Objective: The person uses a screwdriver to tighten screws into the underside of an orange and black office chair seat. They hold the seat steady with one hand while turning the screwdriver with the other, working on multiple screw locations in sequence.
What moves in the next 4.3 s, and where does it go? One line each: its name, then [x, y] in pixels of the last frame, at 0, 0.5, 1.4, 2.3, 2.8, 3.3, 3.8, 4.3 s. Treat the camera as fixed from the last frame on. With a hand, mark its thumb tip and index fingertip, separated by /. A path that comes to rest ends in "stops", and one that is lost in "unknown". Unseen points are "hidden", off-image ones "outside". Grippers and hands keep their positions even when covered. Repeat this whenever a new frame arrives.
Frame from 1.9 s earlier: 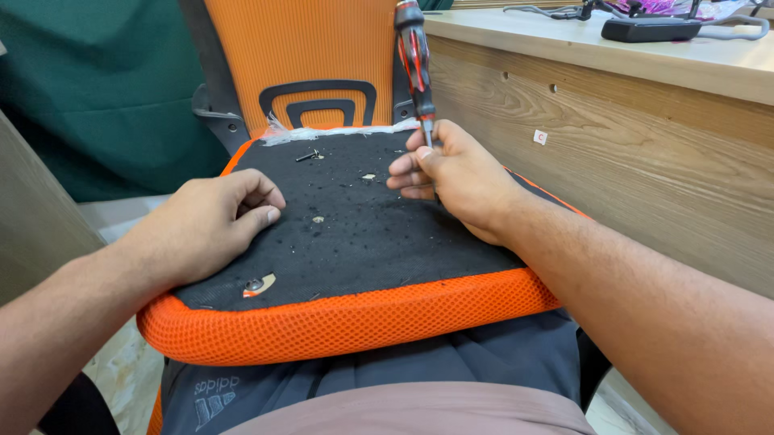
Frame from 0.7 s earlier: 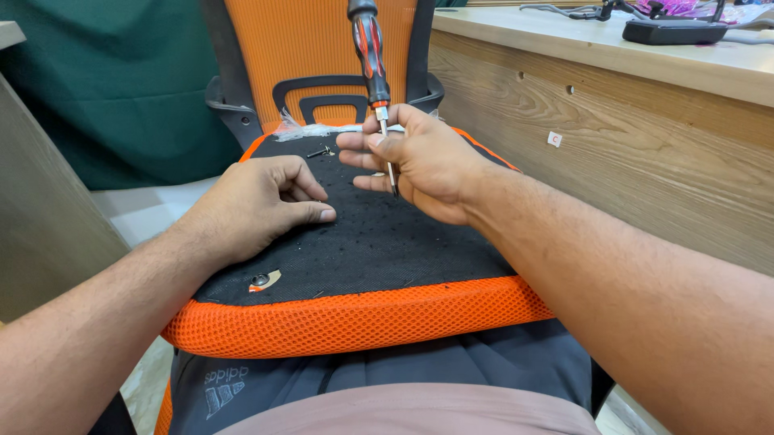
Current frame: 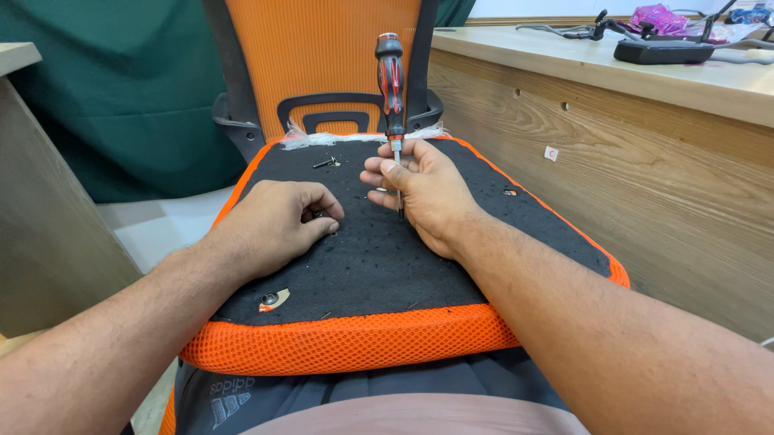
red and black screwdriver: [394, 126] [390, 124] [385, 127] [370, 135] [375, 139] [387, 142] stops
small metal screw: [318, 215] [318, 218] [318, 224] [349, 223] [361, 228] [344, 230] [327, 232] hidden
left hand: [336, 227]/[333, 222] [337, 225]/[345, 225] [327, 235]/[328, 234] [337, 235]/[351, 221] [361, 242]/[341, 230] [360, 232]/[366, 226] [321, 238]/[340, 228] [334, 223]/[324, 218]
right hand: [386, 161]/[381, 153] [385, 164]/[379, 155] [382, 165]/[378, 157] [373, 174]/[366, 170] [376, 175]/[371, 169] [384, 175]/[381, 173] stops

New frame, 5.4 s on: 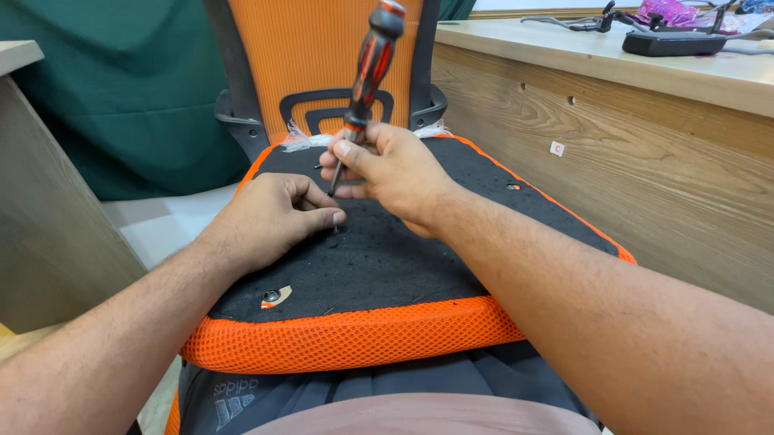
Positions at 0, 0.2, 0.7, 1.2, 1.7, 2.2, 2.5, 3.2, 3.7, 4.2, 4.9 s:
red and black screwdriver: [358, 112] [341, 89] [352, 118] [327, 110] [337, 116] [313, 116] [339, 115] [337, 117] [338, 116] [320, 118] [346, 121]
left hand: [339, 219]/[329, 221] [340, 221]/[321, 216] [336, 225]/[328, 210] [336, 222]/[329, 200] [339, 225]/[321, 201] [335, 221]/[333, 191] [334, 219]/[334, 190] [332, 222]/[326, 195] [367, 234]/[336, 196] [357, 238]/[332, 209] [357, 238]/[329, 225]
right hand: [339, 144]/[331, 150] [328, 122]/[323, 137] [336, 153]/[334, 157] [321, 154]/[311, 152] [317, 169]/[326, 169] [314, 172]/[314, 169] [330, 159]/[317, 160] [321, 164]/[319, 164] [324, 169]/[327, 167] [316, 177]/[325, 175] [337, 162]/[317, 161]

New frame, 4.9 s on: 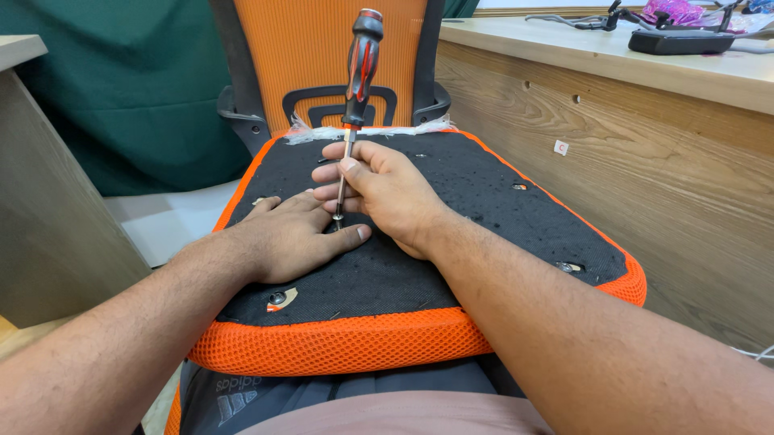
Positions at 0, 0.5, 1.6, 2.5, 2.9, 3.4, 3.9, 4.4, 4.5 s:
red and black screwdriver: [353, 116] [348, 116] [339, 116] [333, 119] [336, 119] [345, 119] [340, 120] [344, 121] [350, 123]
left hand: [362, 235]/[333, 222] [361, 234]/[334, 219] [364, 238]/[337, 204] [362, 238]/[339, 206] [363, 239]/[340, 206] [362, 238]/[337, 204] [364, 237]/[341, 206] [364, 237]/[341, 207] [362, 238]/[344, 212]
right hand: [343, 158]/[323, 157] [341, 160]/[323, 157] [327, 168]/[328, 169] [327, 175]/[336, 179] [325, 175]/[339, 184] [329, 176]/[342, 184] [333, 177]/[342, 183] [330, 178]/[335, 182] [333, 165]/[324, 172]

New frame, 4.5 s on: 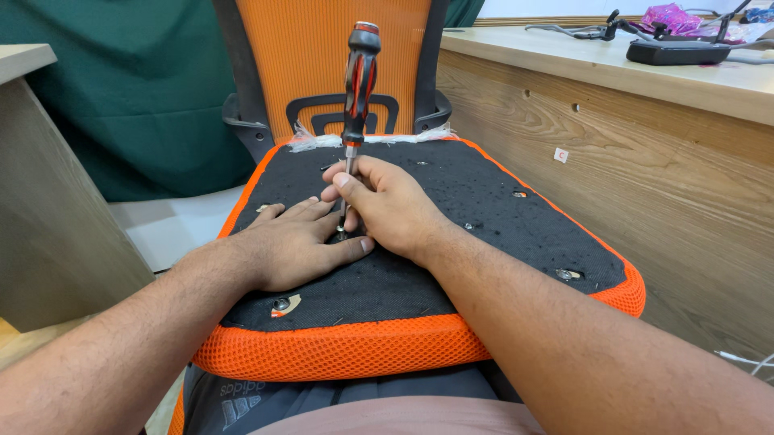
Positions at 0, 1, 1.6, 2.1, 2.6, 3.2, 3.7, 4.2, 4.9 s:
right hand: [336, 175]/[327, 181] [339, 177]/[328, 185] [335, 184]/[342, 190] [337, 182]/[333, 183] [342, 178]/[330, 180] [331, 189]/[336, 192] [334, 188]/[341, 195] [333, 184]/[334, 193] [330, 180]/[331, 192]

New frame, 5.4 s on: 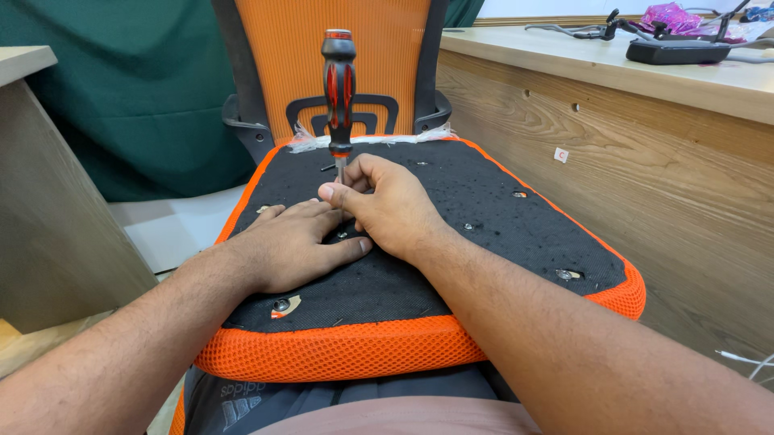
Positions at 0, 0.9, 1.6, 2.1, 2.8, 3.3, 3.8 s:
red and black screwdriver: [340, 140] [329, 144] [348, 154] [354, 149] [327, 152] [347, 151] [344, 146]
left hand: [367, 246]/[353, 218] [368, 245]/[353, 221] [367, 252]/[347, 234] [354, 239]/[346, 233] [348, 241]/[341, 238] stops
right hand: [329, 191]/[343, 196] [326, 197]/[338, 197] [333, 197]/[320, 199] [342, 189]/[337, 196] [340, 193]/[332, 195] [344, 183]/[333, 181] [339, 153]/[329, 156]

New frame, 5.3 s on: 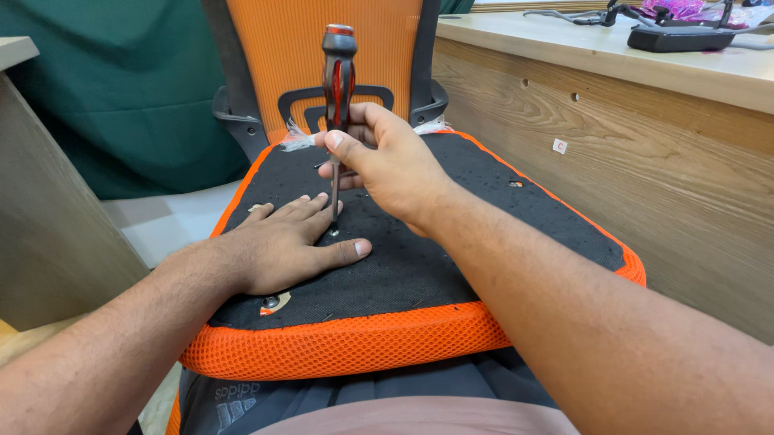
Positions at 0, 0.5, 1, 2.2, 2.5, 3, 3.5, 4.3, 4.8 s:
red and black screwdriver: [336, 130] [354, 138] [359, 137] [328, 135] [336, 131] [326, 133] [338, 133] [328, 133] [336, 133]
right hand: [330, 135]/[327, 125] [322, 138]/[343, 130] [338, 137]/[352, 127] [303, 144]/[323, 116] [327, 140]/[314, 108] [306, 143]/[311, 117] [332, 140]/[316, 125] [325, 146]/[314, 130] [316, 137]/[314, 128]

